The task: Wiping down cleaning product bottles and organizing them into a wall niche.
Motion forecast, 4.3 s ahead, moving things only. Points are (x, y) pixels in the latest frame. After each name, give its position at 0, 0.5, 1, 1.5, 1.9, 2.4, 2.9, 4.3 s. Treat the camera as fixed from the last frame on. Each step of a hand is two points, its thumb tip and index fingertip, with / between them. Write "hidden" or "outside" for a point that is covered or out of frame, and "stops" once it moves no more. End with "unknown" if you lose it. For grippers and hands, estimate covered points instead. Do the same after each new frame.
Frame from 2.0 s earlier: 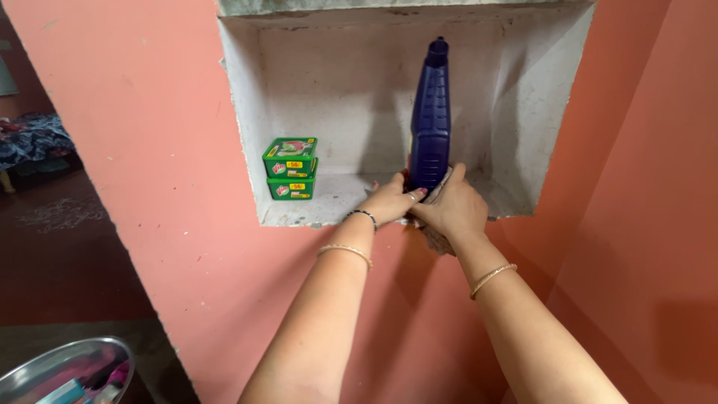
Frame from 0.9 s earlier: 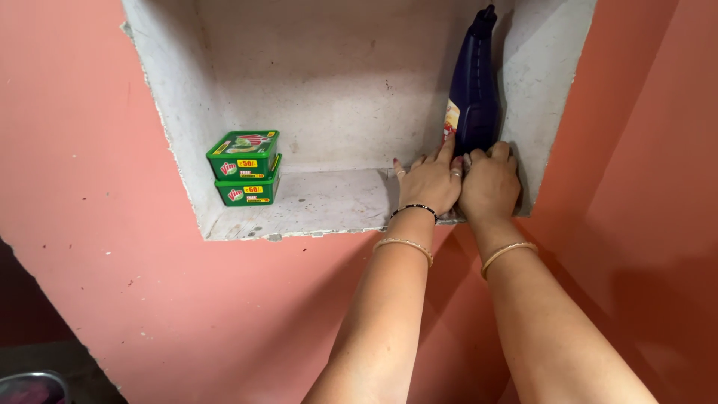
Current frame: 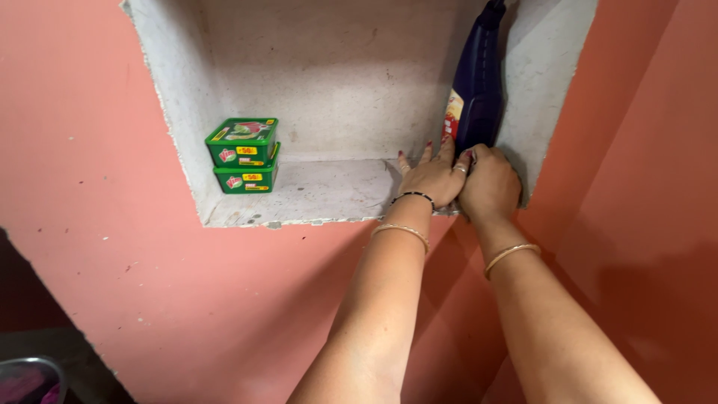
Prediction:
tall dark purple bottle: (476, 85) (424, 189) stops
pinkish-grey wiping cloth: (469, 164) (458, 174) (291, 275) outside outside outside outside outside
left hand: (467, 154)/(447, 138) (444, 201)/(423, 168) (260, 395)/(268, 309) outside outside outside outside outside/(211, 391)
right hand: (468, 159)/(470, 159) (425, 187)/(422, 181) (302, 313)/(274, 275) outside outside outside outside (232, 375)/(243, 355)

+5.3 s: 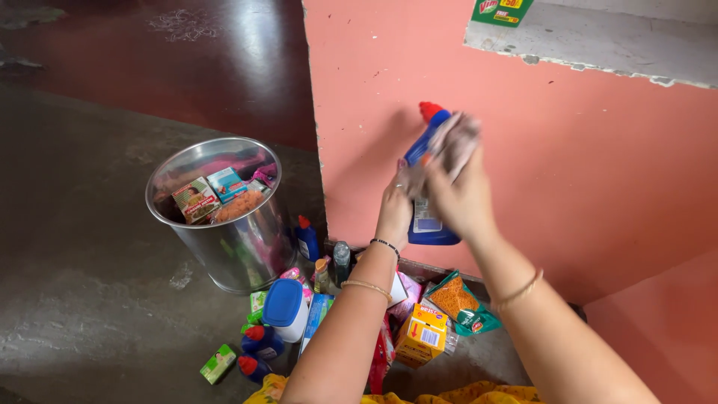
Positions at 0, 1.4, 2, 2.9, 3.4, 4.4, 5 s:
pinkish-grey wiping cloth: (451, 146) (494, 157) (463, 166) (447, 179) (541, 113) outside outside
blue Harpic bottle with red cap: (432, 180) (466, 172) (443, 169) (402, 148) (588, 22) outside outside
left hand: (396, 164)/(420, 163) (433, 140)/(458, 151) (406, 142)/(424, 148) (381, 119)/(405, 136) (566, 53)/outside (709, 33)/(689, 4) outside
right hand: (427, 165)/(457, 139) (493, 132)/(475, 131) (441, 161)/(472, 136) (439, 175)/(443, 164) (505, 100)/(520, 89) (711, 30)/outside outside

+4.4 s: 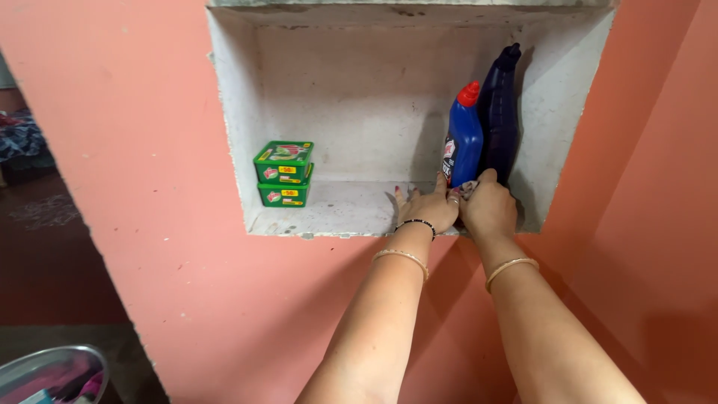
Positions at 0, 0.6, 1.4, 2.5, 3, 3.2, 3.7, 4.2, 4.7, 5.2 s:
pinkish-grey wiping cloth: (466, 190) (474, 194) (477, 195) (478, 199) (445, 236) (377, 292) outside outside outside outside
blue Harpic bottle with red cap: (463, 140) (466, 142) (468, 143) (401, 205) stops
left hand: (455, 193)/(439, 172) (466, 194)/(453, 172) (466, 197)/(454, 170) (463, 200)/(452, 176) (427, 271)/(432, 227) (350, 314)/(367, 271) outside/(222, 397) outside outside outside
right hand: (455, 191)/(481, 185) (470, 194)/(477, 190) (473, 198)/(487, 177) (466, 204)/(470, 199) (444, 240)/(442, 232) (378, 286)/(368, 267) outside/(222, 386) outside outside outside

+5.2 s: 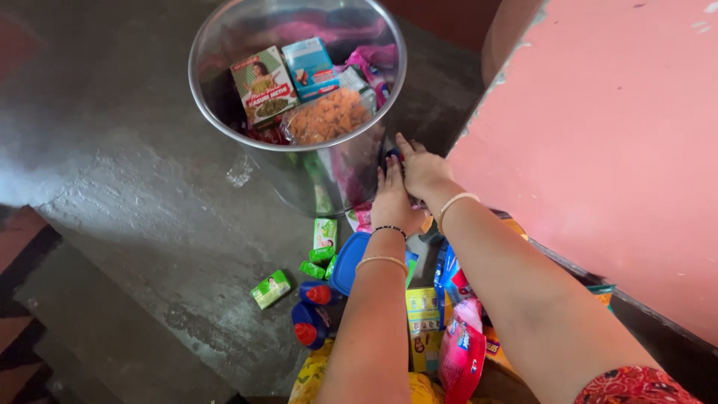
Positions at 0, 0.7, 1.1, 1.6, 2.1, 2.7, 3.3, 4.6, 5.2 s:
pinkish-grey wiping cloth: (425, 184) (413, 170) (518, 184) outside outside outside outside outside hidden
blue Harpic bottle with red cap: (393, 157) (400, 160) (465, 177) (694, 75) outside outside outside outside hidden
left hand: (430, 207)/(396, 156) (436, 200)/(393, 156) (494, 220)/(448, 125) outside outside outside outside outside unknown
right hand: (402, 163)/(400, 129) (410, 168)/(412, 156) (496, 169)/(496, 142) outside outside outside unknown

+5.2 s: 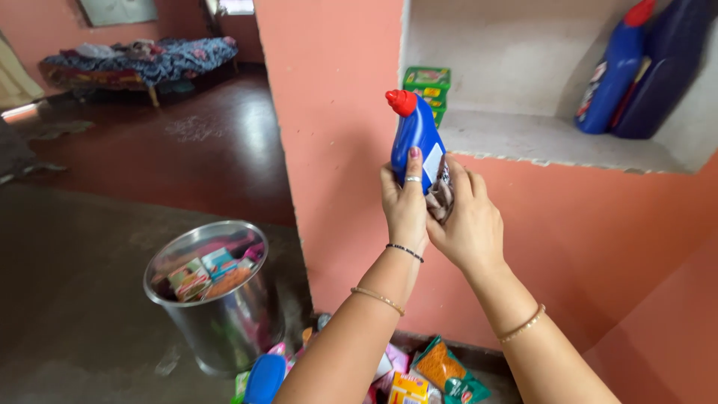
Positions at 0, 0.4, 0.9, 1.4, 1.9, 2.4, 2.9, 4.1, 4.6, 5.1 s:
pinkish-grey wiping cloth: (440, 195) (504, 159) (568, 122) (573, 121) (575, 119) (576, 122) (579, 123) (490, 145) (328, 256) (271, 364)
blue Harpic bottle with red cap: (417, 148) (520, 83) (585, 63) (595, 62) (598, 64) (606, 65) (608, 65) (578, 131) stops
left hand: (411, 152)/(413, 160) (529, 101)/(494, 100) (565, 109)/(546, 100) (565, 114)/(558, 85) (568, 115)/(561, 90) (562, 129)/(561, 123) (565, 131)/(567, 121) (458, 203)/(469, 157) (300, 319)/(315, 270) outside/(255, 359)
right hand: (423, 211)/(453, 157) (505, 122)/(531, 90) (558, 113)/(579, 103) (564, 114)/(590, 113) (576, 114)/(593, 117) (582, 122)/(587, 121) (585, 124)/(593, 121) (482, 178)/(473, 165) (331, 287)/(317, 273) (276, 388)/(257, 372)

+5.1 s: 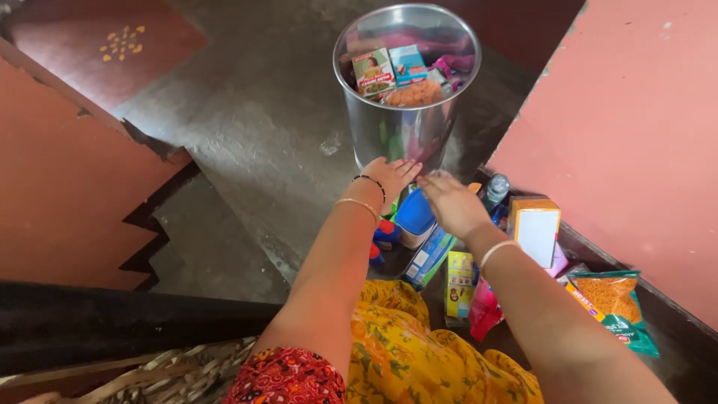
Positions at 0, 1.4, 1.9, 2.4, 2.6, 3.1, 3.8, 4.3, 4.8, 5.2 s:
pinkish-grey wiping cloth: (438, 177) (427, 176) (655, 117) outside outside outside outside outside outside outside
blue Harpic bottle with red cap: (386, 232) (406, 200) (638, 70) outside outside outside outside outside outside outside
left hand: (384, 202)/(418, 164) (403, 218)/(409, 184) (644, 41)/(616, 70) outside outside outside outside outside outside outside
right hand: (433, 201)/(422, 177) (416, 187)/(417, 172) (626, 129)/(686, 68) outside outside outside outside outside outside outside

